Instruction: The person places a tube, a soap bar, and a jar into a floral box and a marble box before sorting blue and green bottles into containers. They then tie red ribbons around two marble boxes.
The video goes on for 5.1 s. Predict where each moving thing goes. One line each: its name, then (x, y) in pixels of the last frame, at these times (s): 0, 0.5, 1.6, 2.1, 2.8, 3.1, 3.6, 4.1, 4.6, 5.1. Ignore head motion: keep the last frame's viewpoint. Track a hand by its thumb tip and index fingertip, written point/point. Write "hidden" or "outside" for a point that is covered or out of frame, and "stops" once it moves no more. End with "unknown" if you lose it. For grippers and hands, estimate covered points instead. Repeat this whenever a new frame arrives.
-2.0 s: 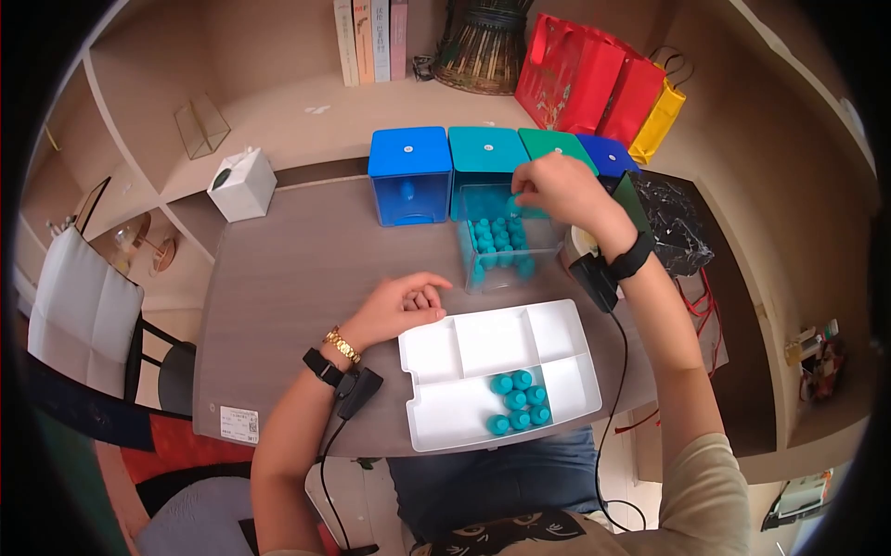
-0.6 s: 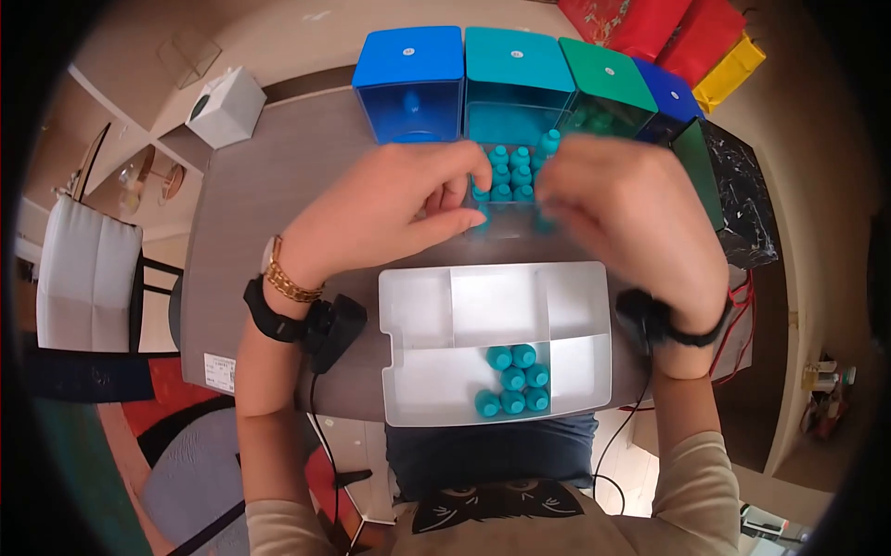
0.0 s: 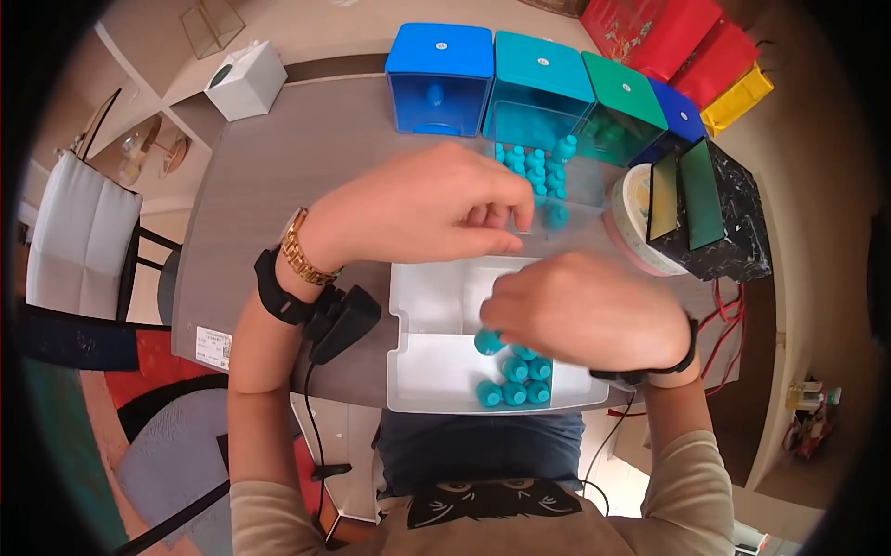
small teal bottle: (489, 339) (563, 151) hidden (546, 146) (546, 146) (546, 146) (546, 146) (546, 146) (546, 146) hidden
small teal bottle: (515, 370) (515, 370) (515, 370) (527, 303) (542, 154) (519, 136) (522, 138) (526, 141) (526, 141) hidden
small teal bottle: (523, 352) (523, 352) (523, 352) (523, 352) (523, 352) (523, 352) (523, 352) (527, 350) (530, 319) (512, 136)
clear plastic drawer: (543, 188) (559, 198) (530, 190) (541, 191) (542, 190) (538, 189) (536, 189) (543, 191) stops
left hand: (506, 247)/(506, 230) (530, 213)/(530, 186) (503, 211)/(491, 201) stops
right hand: (525, 329)/(516, 317) (604, 147)/(600, 127) (563, 167)/(564, 162) (533, 374)/(518, 363) (575, 166)/(573, 147) (527, 130)/(530, 122) (530, 135)/(527, 119) (560, 347)/(545, 340) (552, 325)/(551, 305) (516, 120)/(529, 114)

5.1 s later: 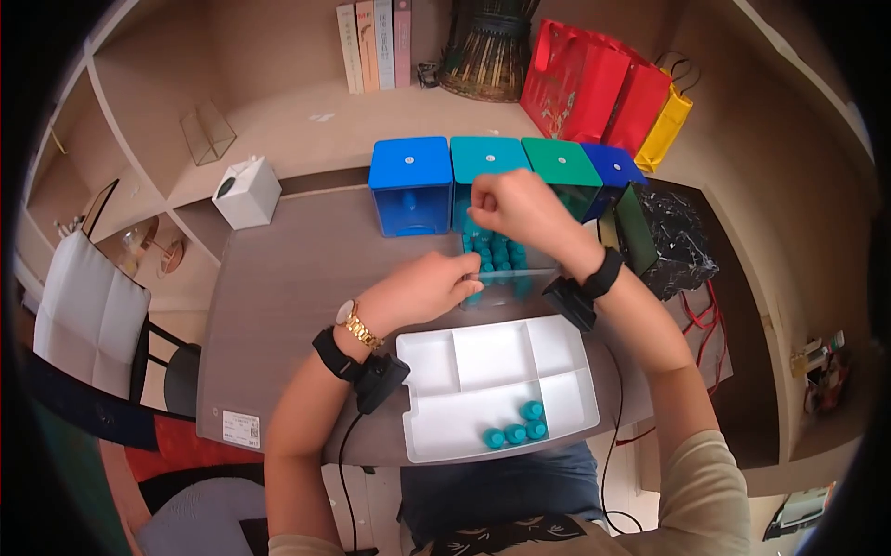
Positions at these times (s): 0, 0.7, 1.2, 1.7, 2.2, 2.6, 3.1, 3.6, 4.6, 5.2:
left hand: (479, 285)/(464, 283) (481, 288)/(471, 280) (489, 290)/(476, 258) (481, 302)/(479, 252) (461, 260)/(451, 234) (463, 249)/(450, 219) (471, 244)/(457, 219) (480, 281)/(457, 255) (480, 280)/(462, 265) (480, 281)/(463, 267)
right hand: (475, 215)/(484, 207) (467, 219)/(474, 216) (473, 221)/(474, 212) (476, 221)/(473, 211) (478, 210)/(482, 202) (477, 207)/(482, 206) (485, 223)/(480, 205) (481, 229)/(474, 218) (499, 224)/(493, 215) (518, 219)/(510, 205)

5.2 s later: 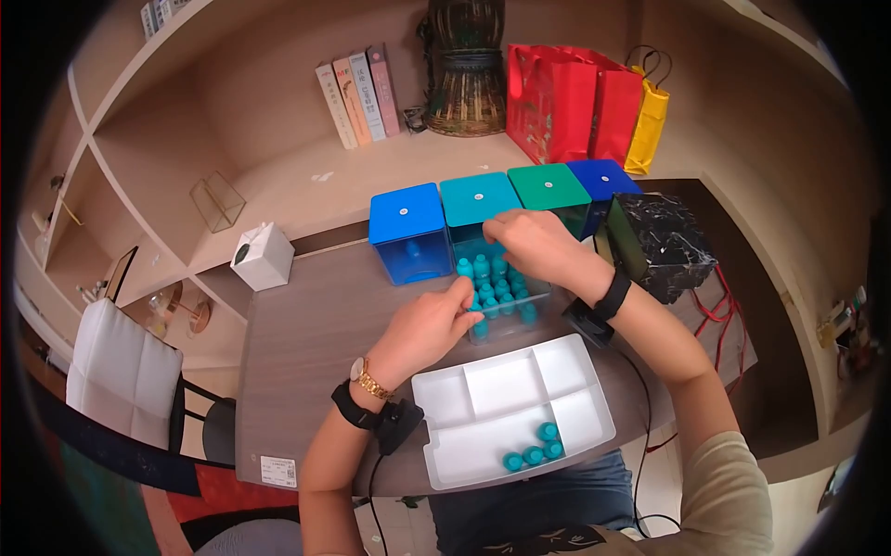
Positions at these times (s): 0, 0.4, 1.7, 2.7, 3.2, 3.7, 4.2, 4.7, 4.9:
small teal bottle: (547, 432) (547, 432) (547, 432) (529, 279) (516, 267) (517, 271) stops
small teal bottle: (553, 450) (553, 450) (553, 450) (553, 450) (553, 450) (553, 450) (548, 449) (528, 361) (510, 267)
right hand: (511, 252)/(500, 240) (510, 248)/(502, 244) (535, 352)/(527, 343) (548, 282)/(543, 266) (531, 261)/(525, 261) (526, 301)/(519, 290) (564, 440)/(564, 433) (543, 355)/(548, 339) (521, 270)/(527, 256)

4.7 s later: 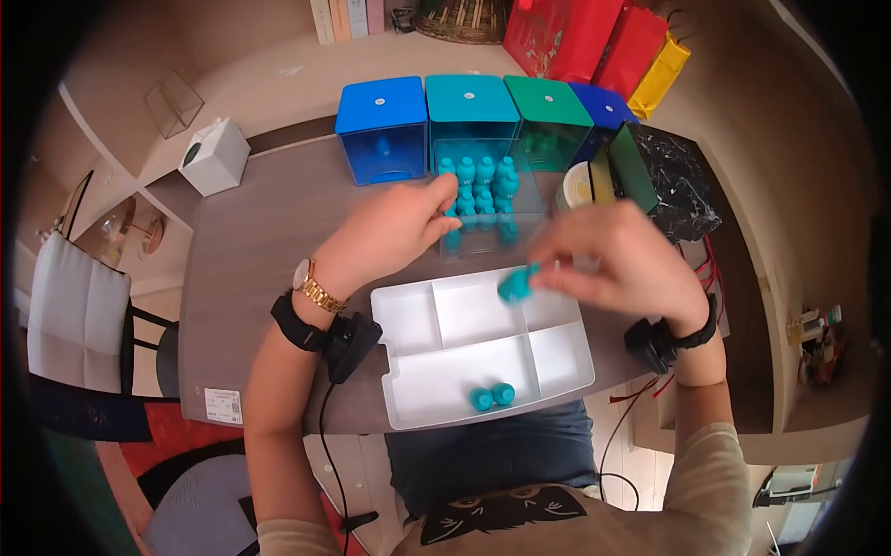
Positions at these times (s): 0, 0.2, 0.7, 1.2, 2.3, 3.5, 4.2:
small teal bottle: (517, 285) (504, 171) (486, 180) hidden hidden (495, 168) (495, 168)
small teal bottle: (503, 395) (503, 395) (503, 395) (503, 395) (481, 182) (475, 169) (475, 169)
small teal bottle: (482, 399) (482, 399) (482, 399) (482, 399) (482, 399) (475, 404) (464, 180)
right hand: (541, 279)/(548, 262) (520, 175)/(528, 161) (498, 183)/(502, 170) (490, 216)/(490, 198) (507, 177)/(491, 168) (498, 404)/(492, 389) (476, 174)/(467, 161)

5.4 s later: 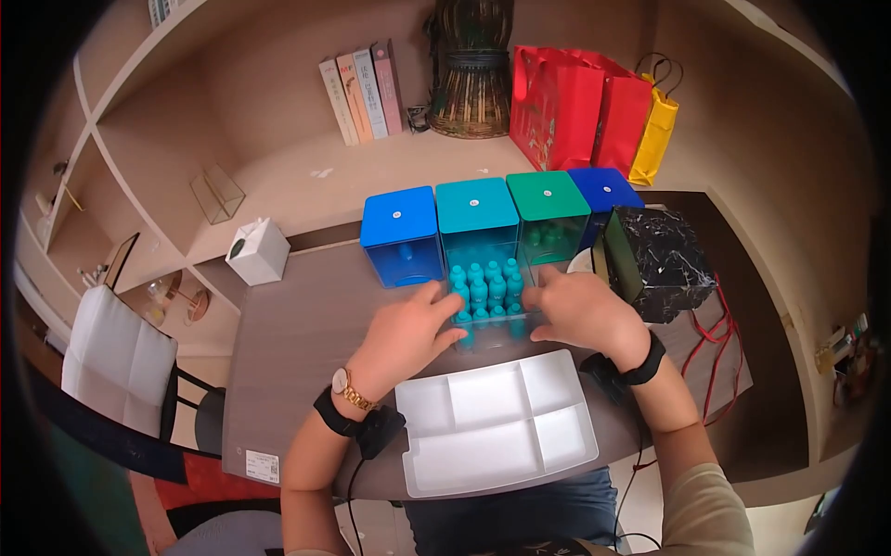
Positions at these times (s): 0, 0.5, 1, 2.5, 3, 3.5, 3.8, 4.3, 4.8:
clear plastic drawer: (491, 306) (495, 292) (491, 292) (486, 263) (482, 258) (485, 246) (485, 244) (494, 254) (494, 254)
left hand: (462, 334)/(454, 313) (463, 323)/(453, 318) (461, 314)/(450, 309) (463, 285)/(454, 211) (456, 272)/(455, 220) (457, 249)/(456, 223) (458, 245)/(458, 219) (457, 258)/(459, 223) (447, 397)/(440, 375)
right hand: (537, 331)/(539, 307) (539, 314)/(545, 306) (534, 308)/(537, 300) (531, 272)/(531, 247) (516, 271)/(525, 253) (507, 292)/(514, 265) (506, 298)/(507, 253) (510, 320)/(509, 281) (656, 276)/(660, 253)

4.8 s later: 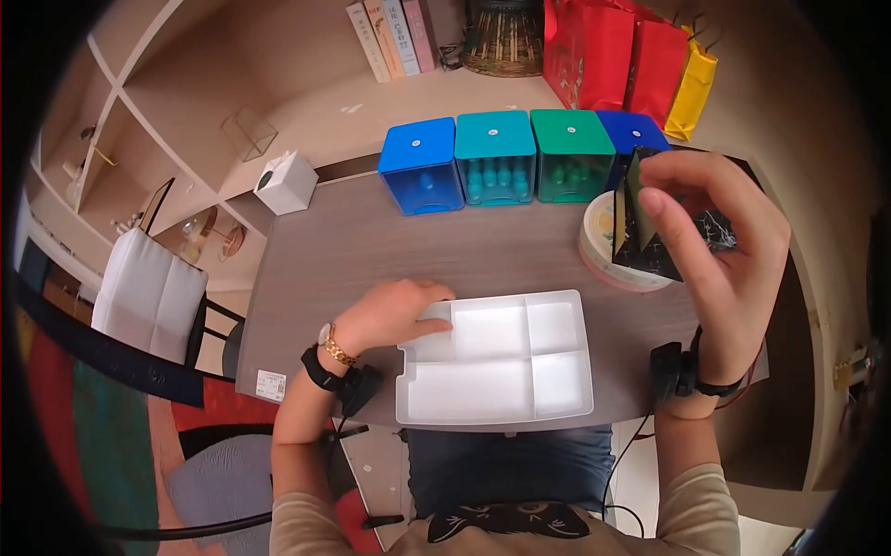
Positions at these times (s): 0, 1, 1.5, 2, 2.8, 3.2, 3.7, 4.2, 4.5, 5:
white compartment tray: (493, 357) (431, 153) (447, 137) (472, 128) (460, 131) stops
black marble box: (682, 215) (682, 215) (682, 215) (682, 215) (569, 235) (449, 255) (447, 254) (440, 251) (441, 261) (524, 327)
black marble box: (649, 259) (649, 259) (649, 259) (649, 259) (557, 305) (451, 310) (448, 311) (450, 308) (451, 320) (451, 320)
left hand: (448, 324)/(445, 302) (371, 121)/(362, 129) (399, 112)/(393, 114) (469, 109)/(471, 102) (486, 233)/(523, 223) (385, 262)/(418, 249) (394, 286)/(399, 258) (396, 269)/(412, 272) (405, 297)/(409, 281) (482, 375)/(463, 304)
right hand: (650, 202)/(657, 176) (656, 231)/(665, 211) (760, 159)/(760, 151) (775, 174)/(759, 162) (623, 234)/(598, 222) (491, 235)/(485, 225) (660, 214)/(672, 201) (573, 238)/(577, 212) (499, 257)/(495, 264) (557, 362)/(568, 298)

